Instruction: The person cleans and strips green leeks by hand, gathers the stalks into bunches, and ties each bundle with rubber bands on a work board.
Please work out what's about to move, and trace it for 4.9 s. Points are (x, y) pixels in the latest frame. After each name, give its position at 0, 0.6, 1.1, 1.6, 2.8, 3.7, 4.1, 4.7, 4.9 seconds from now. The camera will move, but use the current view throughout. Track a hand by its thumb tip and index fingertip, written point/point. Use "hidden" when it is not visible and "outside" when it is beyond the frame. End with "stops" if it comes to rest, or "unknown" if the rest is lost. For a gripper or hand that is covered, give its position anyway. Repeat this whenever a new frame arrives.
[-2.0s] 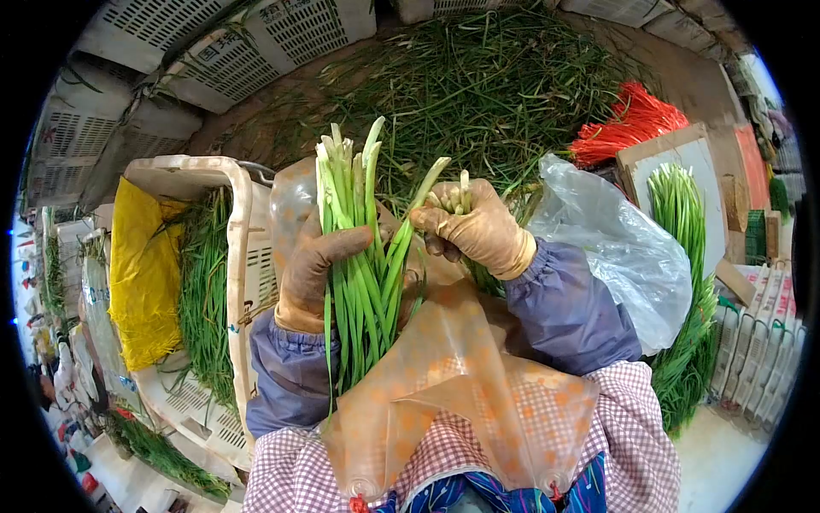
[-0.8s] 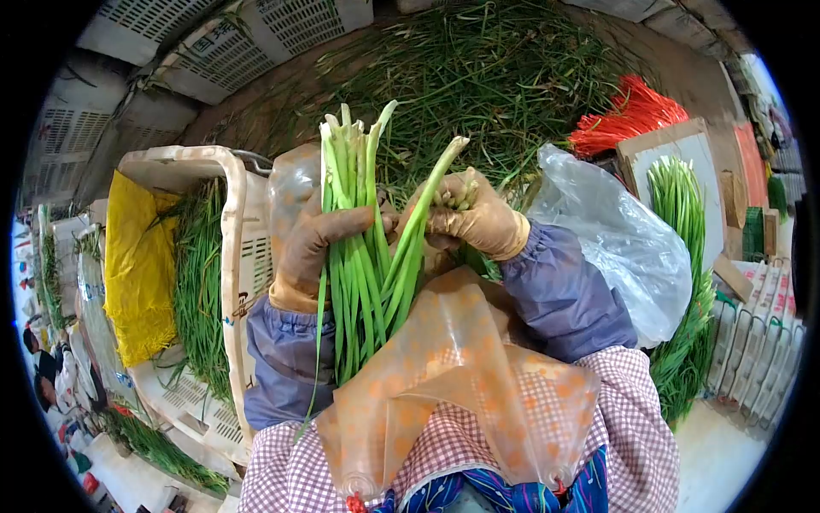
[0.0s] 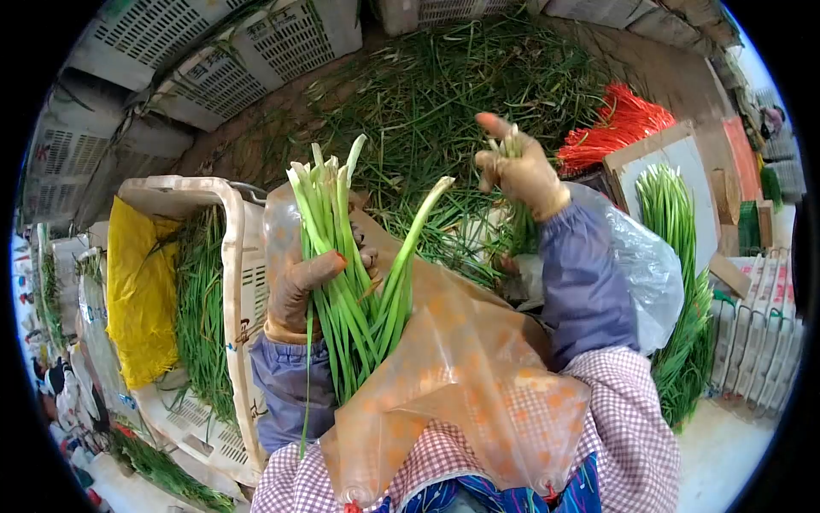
bunch of green leeks: (343, 276) (324, 289) (330, 279) (325, 285) (328, 282) (332, 271) (346, 262) (339, 267) (342, 267)
bunch of stripped green leeks: (519, 212) (491, 195) (425, 257) (484, 219) (439, 266) (511, 172) (423, 254) stops
left hand: (335, 262)/(340, 208) (307, 281)/(333, 224) (328, 272)/(340, 212) (304, 272)/(321, 217) (336, 260)/(341, 216) (330, 252)/(344, 223) (368, 245)/(357, 206) (355, 248)/(355, 218) (360, 243)/(363, 228)
right hand: (490, 150)/(484, 122) (537, 93)/(506, 101) (369, 220)/(369, 212) (513, 120)/(504, 133) (386, 239)/(386, 232) (530, 65)/(535, 64) (374, 208)/(371, 200) (373, 209)/(376, 202) (378, 201)/(378, 196)

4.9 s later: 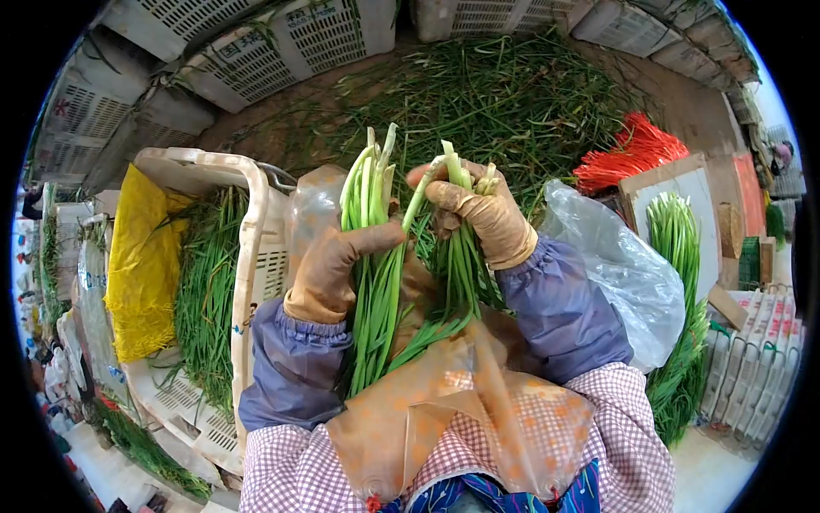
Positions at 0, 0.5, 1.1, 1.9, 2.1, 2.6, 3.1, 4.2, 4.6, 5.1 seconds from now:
bunch of green leeks: (375, 256) (391, 258) (381, 250) (373, 250) (374, 253) (373, 254) (381, 253) (395, 248) (386, 248) (383, 252)
bunch of stripped green leeks: (464, 250) (477, 231) (487, 204) (481, 240) (500, 226) (472, 231) (464, 246) (499, 235) (501, 223) (493, 235)
left hand: (398, 234)/(399, 221) (414, 241)/(409, 217) (399, 226)/(406, 215) (380, 221)/(389, 213) (381, 226)/(390, 219) (380, 218)/(393, 217) (402, 222)/(399, 206) (421, 238)/(411, 214) (399, 229)/(407, 215) (399, 225)/(400, 210)
right hand: (423, 195)/(421, 191) (463, 153)/(462, 160) (532, 109)/(517, 113) (443, 204)/(446, 197) (497, 147)/(500, 147) (467, 165)/(461, 163) (420, 202)/(418, 198) (473, 173)/(469, 156) (497, 162)/(491, 153) (481, 168)/(474, 167)

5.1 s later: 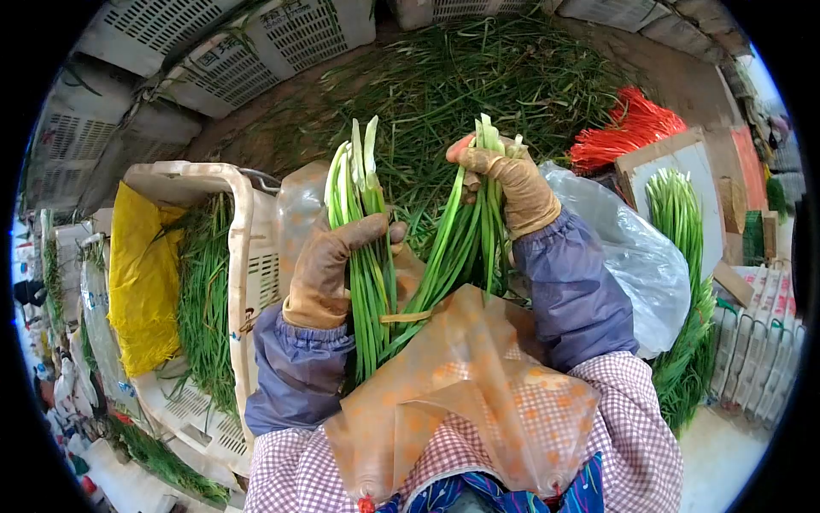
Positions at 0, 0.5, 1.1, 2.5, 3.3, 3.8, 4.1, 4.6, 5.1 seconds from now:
bunch of green leeks: (365, 250) (371, 246) (374, 245) (363, 259) (373, 256) (384, 252) (383, 254) (379, 260) (387, 258)
bunch of stripped green leeks: (478, 224) (497, 205) (496, 215) (484, 225) (474, 237) (467, 240) (469, 243) (515, 220) (465, 241)
left hand: (378, 222)/(380, 205) (396, 226)/(389, 204) (393, 217)/(381, 196) (374, 226)/(371, 205) (396, 244)/(385, 214) (395, 227)/(403, 206) (401, 222)/(403, 209) (408, 233)/(390, 219) (417, 237)/(394, 222)
right hand: (460, 154)/(454, 155) (500, 127)/(495, 123) (489, 156)/(481, 144) (456, 159)/(456, 151) (437, 174)/(442, 174) (422, 213)/(400, 193) (414, 215)/(409, 210) (487, 139)/(489, 127) (421, 190)/(422, 188)

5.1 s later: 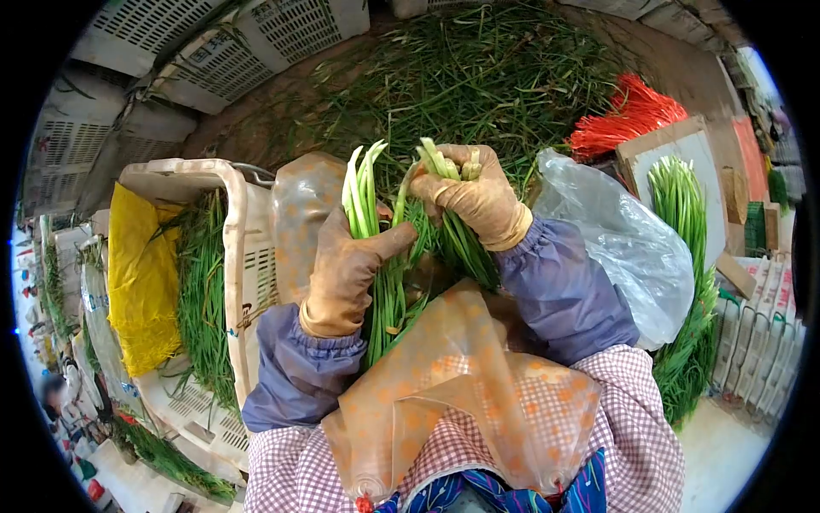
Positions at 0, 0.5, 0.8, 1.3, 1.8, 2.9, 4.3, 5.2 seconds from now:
bunch of stripped green leeks: (461, 231) (453, 234) (461, 239) (484, 217) (472, 214) (463, 227) (460, 235) (592, 115)
left hand: (411, 228)/(388, 213) (412, 230)/(389, 216) (412, 225)/(409, 206) (395, 227)/(387, 218) (385, 212)/(391, 198) (394, 215)/(401, 198) (447, 219)/(448, 212) (315, 57)/(324, 55)
right hand: (414, 179)/(415, 177) (403, 188)/(407, 190) (408, 198)/(403, 196) (464, 135)/(459, 133) (465, 148)/(460, 142) (463, 163)/(452, 154) (464, 141)/(453, 138) (688, 85)/(680, 80)

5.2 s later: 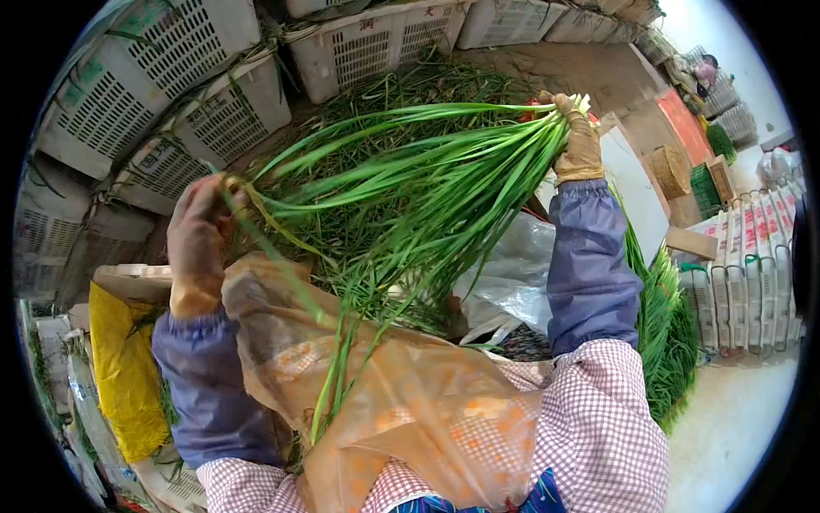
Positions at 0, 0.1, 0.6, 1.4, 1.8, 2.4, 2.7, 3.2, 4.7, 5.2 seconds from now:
bunch of stripped green leeks: (448, 173) (461, 167) (476, 181) (495, 250) (491, 301) (571, 231) (689, 286) (683, 264) (715, 277) (716, 276)
left hand: (223, 187)/(231, 181) (254, 202)/(249, 178) (344, 385)/(370, 369) (521, 267)/(497, 169) (508, 285)/(493, 235) (590, 158)/(575, 138) (552, 72)/(546, 72) (597, 168)/(588, 166) (631, 223)/(641, 214) (647, 254)/(672, 243)
right hand: (556, 97)/(550, 95) (564, 98)/(556, 97) (580, 103)/(578, 102) (492, 169)/(511, 158) (618, 145)/(612, 137) (540, 276)/(579, 205) (676, 317)/(672, 279) (676, 279)/(684, 244) (710, 276)/(709, 260) (717, 273)/(710, 256)

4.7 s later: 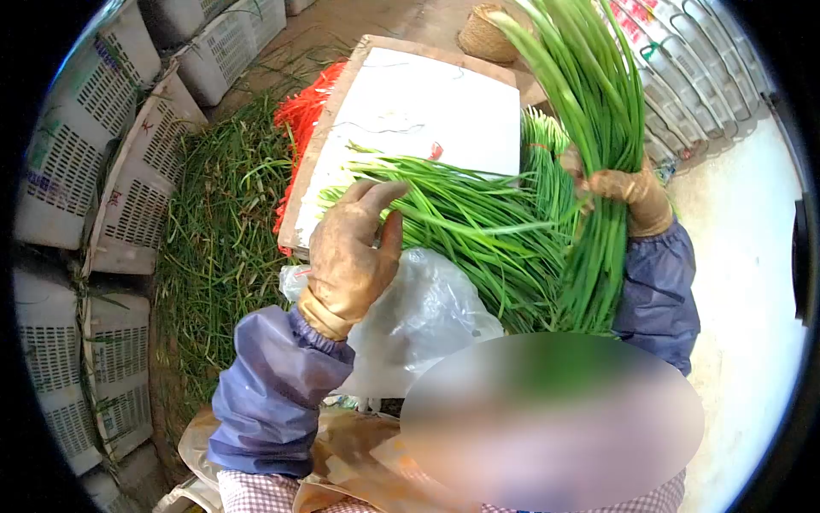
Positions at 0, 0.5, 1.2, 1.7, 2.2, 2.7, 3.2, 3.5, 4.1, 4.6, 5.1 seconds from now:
bunch of stripped green leeks: (605, 167) (602, 181) (641, 251) (635, 264) (634, 265) (641, 277) (634, 279) (629, 284) (626, 283) (639, 309) (640, 327)
withered yellow-brown leek leaf: hidden hidden hidden (583, 280) (590, 275) (595, 296) (584, 301) (586, 295) (604, 247) hidden hidden
left hand: (390, 213)/(398, 186) (446, 234)/(478, 184) (171, 292)/(166, 253) (543, 312)/(546, 280) (539, 295)/(535, 289) (504, 285)/(499, 254) (552, 304)/(547, 294) (577, 295)/(559, 283) (549, 282)/(541, 284) (140, 250)/(130, 229) (514, 333)/(532, 314)
right hand: (593, 176)/(578, 142) (597, 183)/(568, 148) (685, 251)/(664, 159) (673, 281)/(650, 169) (654, 286)/(639, 214) (644, 298)/(633, 243) (644, 308)/(622, 252) (633, 319)/(613, 256) (625, 318)/(595, 276) (648, 301)/(625, 290) (649, 314)/(634, 309)

